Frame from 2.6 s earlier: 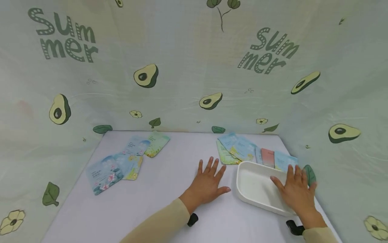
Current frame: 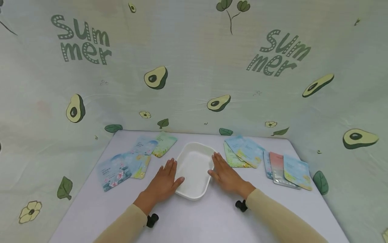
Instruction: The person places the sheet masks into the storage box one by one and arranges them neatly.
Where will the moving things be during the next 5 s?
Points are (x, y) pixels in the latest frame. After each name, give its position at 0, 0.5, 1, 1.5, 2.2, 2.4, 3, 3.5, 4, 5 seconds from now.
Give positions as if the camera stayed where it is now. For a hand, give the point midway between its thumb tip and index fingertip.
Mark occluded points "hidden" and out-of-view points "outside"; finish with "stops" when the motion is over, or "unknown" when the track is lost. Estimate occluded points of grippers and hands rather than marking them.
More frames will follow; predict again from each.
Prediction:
blue sheet mask with yellow flowers: (250, 153) (250, 153) (250, 153) (252, 151) (237, 161) (236, 164) (235, 165) (235, 165) (235, 165) (224, 150)
left hand: (179, 172) (183, 180) stops
right hand: (212, 165) (210, 155) (207, 151) (232, 152) (234, 174) (242, 163) (242, 163) (241, 160) (242, 160) (235, 145)

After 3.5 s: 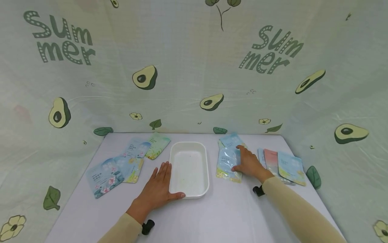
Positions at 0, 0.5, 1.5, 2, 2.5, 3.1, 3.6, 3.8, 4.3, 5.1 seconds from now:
blue sheet mask with yellow flowers: (230, 165) (230, 165) (218, 151) (193, 160) (185, 166) (186, 166) (188, 169) stops
blue sheet mask with yellow flowers: (233, 142) (233, 142) (233, 142) (233, 142) (233, 142) (233, 142) (233, 142) (233, 142) (235, 145) (231, 158)
right hand: (236, 159) (237, 159) (229, 144) (200, 152) (191, 159) (192, 160) (200, 153) (216, 147) (238, 156) (230, 173)

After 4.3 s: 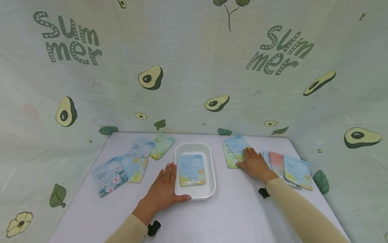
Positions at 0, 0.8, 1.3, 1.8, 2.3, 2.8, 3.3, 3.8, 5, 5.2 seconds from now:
blue sheet mask with yellow flowers: (240, 147) (236, 161) (236, 162) (236, 161) (235, 162) (236, 163) (236, 156) (222, 152) (190, 167) (191, 167)
right hand: (243, 158) (235, 176) (242, 159) (243, 158) (244, 159) (244, 157) (245, 149) (230, 145) (195, 158) (196, 159)

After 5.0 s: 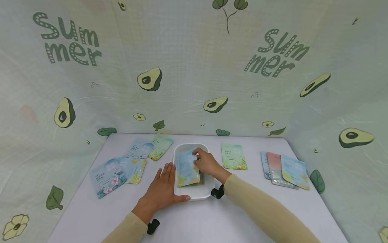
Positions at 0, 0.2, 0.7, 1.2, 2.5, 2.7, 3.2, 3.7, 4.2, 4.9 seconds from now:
green sheet mask with yellow flowers: (233, 157) (233, 157) (233, 157) (233, 157) (230, 164) (231, 164) (231, 163) (230, 164) (228, 159) (230, 149)
right hand: (193, 159) (194, 160) (218, 152) (237, 165) (238, 161) (237, 162) (237, 162) (236, 161) (235, 154) (240, 144)

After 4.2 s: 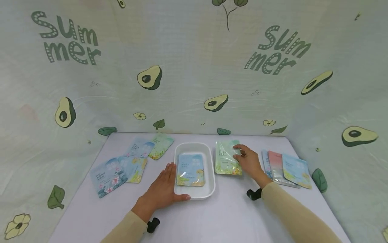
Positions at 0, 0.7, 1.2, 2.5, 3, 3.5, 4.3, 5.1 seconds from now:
green sheet mask with yellow flowers: (229, 158) (231, 148) (220, 150) (189, 165) (189, 166) (190, 167) stops
blue sheet mask with yellow flowers: (296, 171) (296, 171) (296, 171) (296, 171) (296, 171) (296, 171) (296, 171) (289, 163)
right hand: (236, 153) (240, 143) (229, 144) (194, 159) (194, 159) (197, 159) (254, 158) (283, 172)

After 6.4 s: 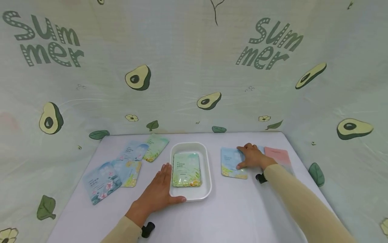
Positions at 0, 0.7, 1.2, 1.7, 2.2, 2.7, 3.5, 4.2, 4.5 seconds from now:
blue sheet mask with yellow flowers: (233, 163) (233, 161) (233, 159) (232, 155) (229, 150) (217, 150) (187, 165) (184, 168) (185, 170)
right hand: (239, 158) (241, 156) (242, 152) (242, 147) (241, 142) (229, 142) (194, 155) (191, 160) (196, 153)

